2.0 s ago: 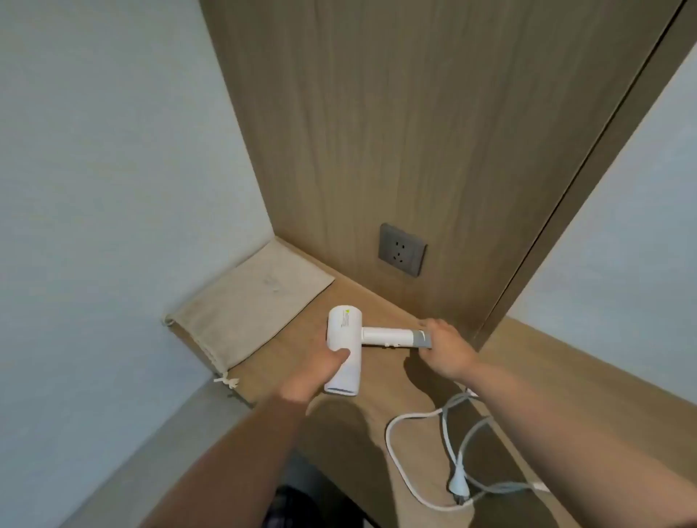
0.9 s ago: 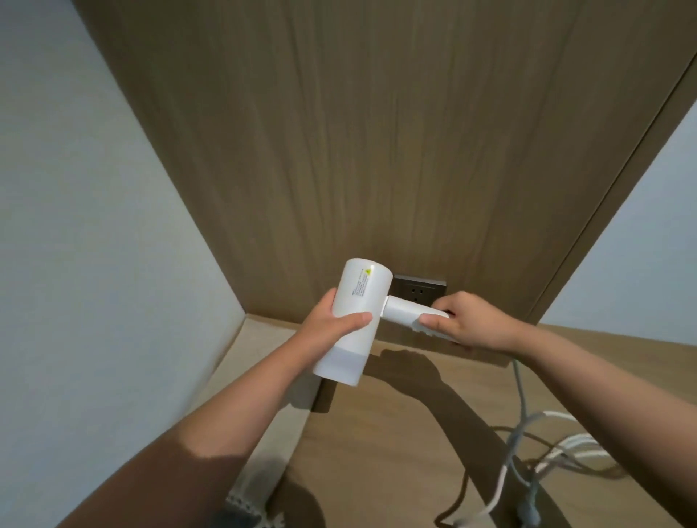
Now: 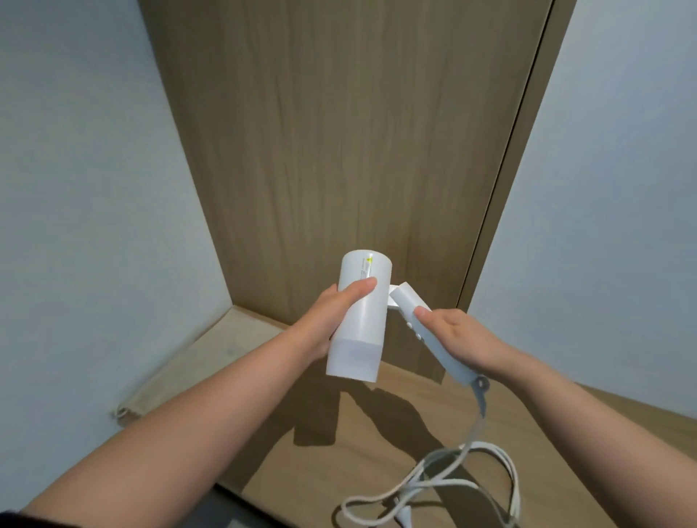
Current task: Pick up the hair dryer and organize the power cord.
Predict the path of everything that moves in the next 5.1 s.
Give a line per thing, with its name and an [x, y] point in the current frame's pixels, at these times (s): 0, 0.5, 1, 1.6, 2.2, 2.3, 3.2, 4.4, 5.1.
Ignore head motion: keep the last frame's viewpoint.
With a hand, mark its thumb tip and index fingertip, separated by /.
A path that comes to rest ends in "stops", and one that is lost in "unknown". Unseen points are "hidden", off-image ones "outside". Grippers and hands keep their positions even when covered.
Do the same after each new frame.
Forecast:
white hair dryer: [367, 314] [399, 324] [392, 339] [363, 372] [331, 387] [331, 384] [341, 396] stops
white power cord: [446, 468] [442, 479] [446, 479] [431, 476] [417, 472] [420, 469] [467, 479] [453, 448] [470, 433]
left hand: [381, 284]/[372, 289] [394, 285]/[381, 292] [375, 307]/[353, 301] [331, 404]/[352, 362] [321, 411]/[324, 382] [327, 411]/[323, 380] [429, 450]/[418, 478] [445, 370]/[454, 373] [447, 464]/[453, 442]
right hand: [414, 307]/[416, 336] [432, 294]/[416, 331] [424, 323]/[429, 346] [403, 342]/[398, 355] [444, 445]/[443, 447] [456, 448]/[450, 452] [504, 417]/[502, 419] [485, 408]/[482, 420] [505, 387]/[494, 389]

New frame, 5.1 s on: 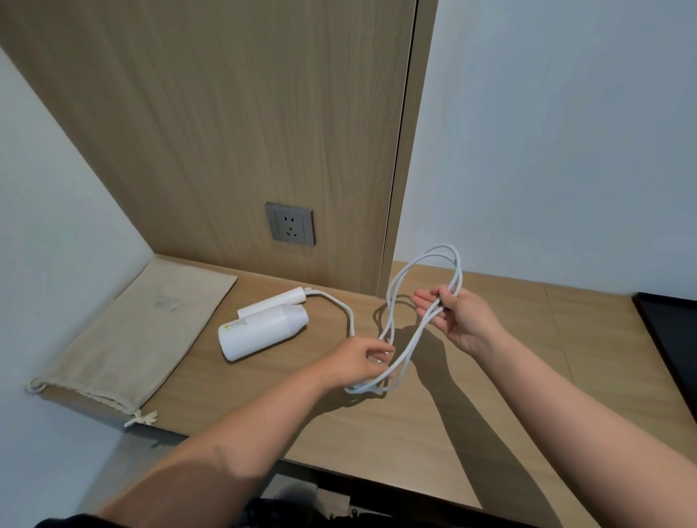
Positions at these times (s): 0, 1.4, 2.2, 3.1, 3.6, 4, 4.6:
white power cord: [408, 337] [389, 323] [406, 357] [393, 327] [407, 328] [405, 320] [375, 312]
left hand: [388, 369]/[394, 349] [385, 262]/[395, 270] [358, 367]/[346, 376] [350, 351]/[353, 348] [347, 356]/[364, 332] [334, 319]/[335, 321] [289, 306]/[298, 307]
right hand: [438, 291]/[428, 293] [423, 277]/[413, 251] [521, 318]/[516, 316] [384, 366]/[373, 346] [391, 359]/[401, 366] [433, 318]/[424, 330] [434, 324]/[438, 347]

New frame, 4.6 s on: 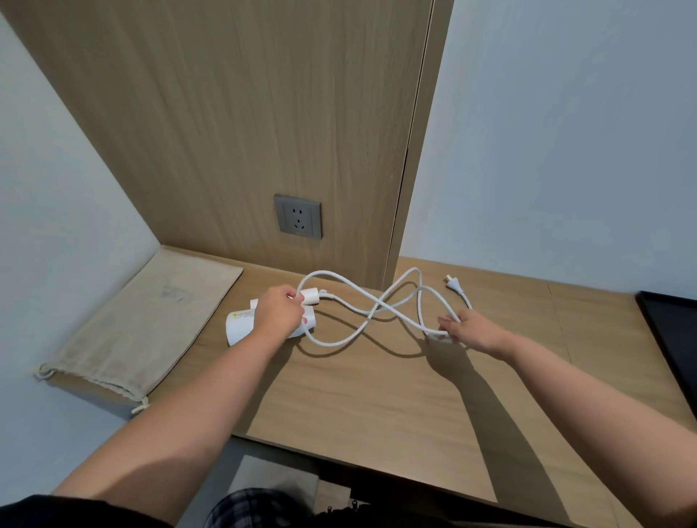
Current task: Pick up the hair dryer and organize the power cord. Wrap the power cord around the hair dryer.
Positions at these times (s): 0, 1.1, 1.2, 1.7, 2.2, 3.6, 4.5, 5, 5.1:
white hair dryer: [261, 320] [261, 320] [261, 320] [261, 320] [261, 320] [261, 320] [243, 290] [224, 263] [208, 233]
white power cord: [381, 305] [380, 291] [375, 293] [394, 314] [431, 345] [425, 360] [408, 351] [415, 349] [427, 341]
left hand: [297, 297]/[305, 299] [322, 216]/[315, 253] [333, 216]/[322, 251] [377, 252]/[366, 269] [351, 309]/[354, 314] [409, 352]/[421, 344] [266, 349]/[256, 300] [297, 330]/[288, 287] [314, 316]/[303, 271]
right hand: [440, 317]/[444, 340] [440, 290]/[442, 294] [436, 298]/[423, 274] [431, 230]/[426, 244] [547, 272]/[533, 268] [475, 339]/[470, 336] [342, 336]/[341, 335] [394, 290]/[387, 292] [418, 277]/[400, 270]

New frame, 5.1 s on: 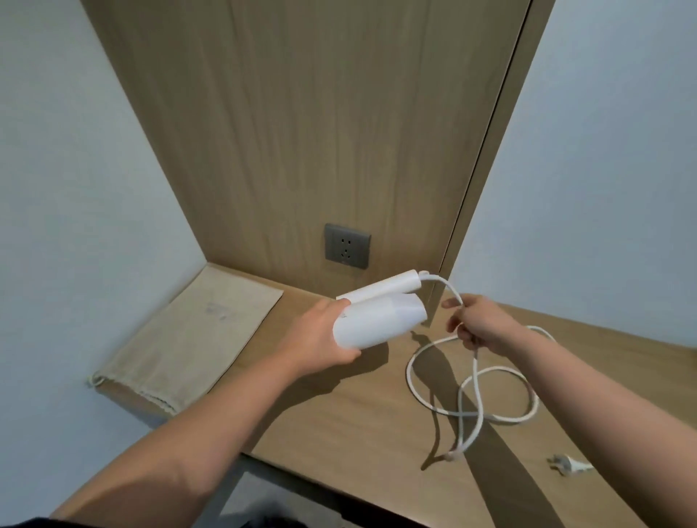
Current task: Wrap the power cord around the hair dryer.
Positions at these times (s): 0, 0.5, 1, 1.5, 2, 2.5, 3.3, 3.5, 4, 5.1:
white hair dryer: [372, 316] [449, 291] [439, 332] [456, 320] [488, 313] [498, 308] [499, 294] [495, 283] [478, 285] [460, 306]
white power cord: [475, 386] [501, 397] [533, 402] [533, 380] [538, 346] [537, 339] [532, 338] [522, 332] [527, 367] [497, 377]
left hand: [360, 350]/[350, 303] [407, 302]/[390, 272] [384, 336]/[391, 291] [360, 351]/[392, 292] [374, 342]/[417, 271] [386, 338]/[423, 278] [388, 332]/[422, 262] [398, 323]/[418, 249] [409, 331]/[399, 253] [418, 333]/[399, 278]
right hand: [467, 317]/[447, 308] [477, 335]/[477, 320] [470, 366]/[466, 369] [461, 275]/[481, 288] [445, 245]/[451, 264] [443, 239]/[451, 268] [463, 250]/[463, 276] [473, 274]/[470, 280] [487, 320]/[499, 322] [454, 299]/[449, 326]

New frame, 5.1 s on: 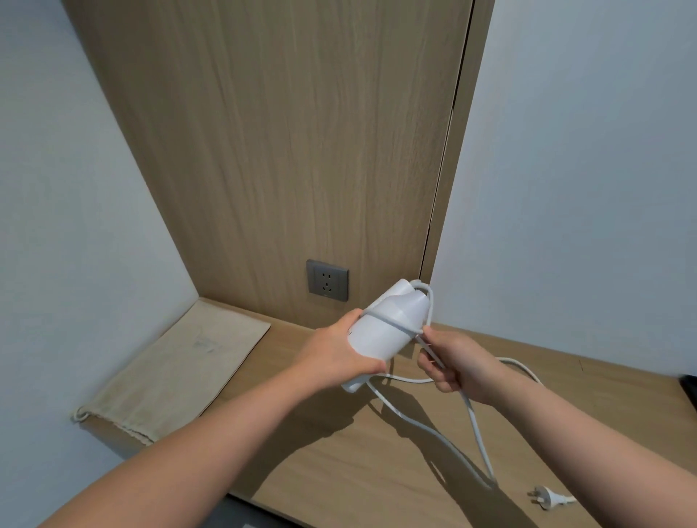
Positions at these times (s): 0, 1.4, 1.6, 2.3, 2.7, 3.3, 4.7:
white hair dryer: [381, 330] [391, 373] [394, 376] [392, 380] [385, 377] [387, 382] [381, 334]
white power cord: [463, 403] [458, 415] [463, 421] [472, 419] [462, 422] [463, 438] [421, 353]
left hand: [387, 361]/[371, 309] [350, 405]/[383, 334] [355, 399]/[400, 340] [344, 399]/[398, 345] [343, 406]/[372, 347] [345, 397]/[381, 345] [381, 362]/[364, 312]
right hand: [422, 328]/[417, 354] [408, 323]/[403, 328] [398, 323]/[394, 321] [398, 325]/[396, 339] [389, 315]/[400, 333] [381, 332]/[367, 328] [421, 352]/[414, 367]

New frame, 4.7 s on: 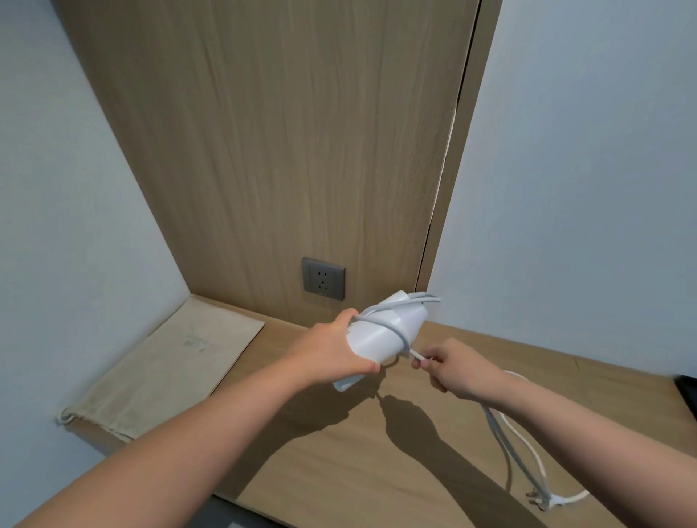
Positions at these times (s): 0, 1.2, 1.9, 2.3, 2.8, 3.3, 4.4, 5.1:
white hair dryer: [379, 335] [388, 367] [409, 363] [412, 365] [406, 362] [401, 354] [386, 338] [397, 350]
white power cord: [419, 355] [457, 387] [486, 390] [487, 392] [485, 388] [486, 382] [430, 344] [422, 381]
left hand: [379, 365]/[361, 312] [357, 370]/[400, 315] [363, 379]/[407, 326] [362, 380]/[401, 327] [364, 368]/[412, 320] [376, 382]/[390, 313] [393, 350]/[374, 331] [396, 383]/[379, 323]
right hand: [419, 355]/[413, 369] [408, 335]/[413, 342] [412, 310]/[423, 317] [426, 308]/[405, 308] [418, 303]/[405, 308] [434, 305]/[426, 311] [437, 340]/[428, 349] [432, 381]/[455, 390]

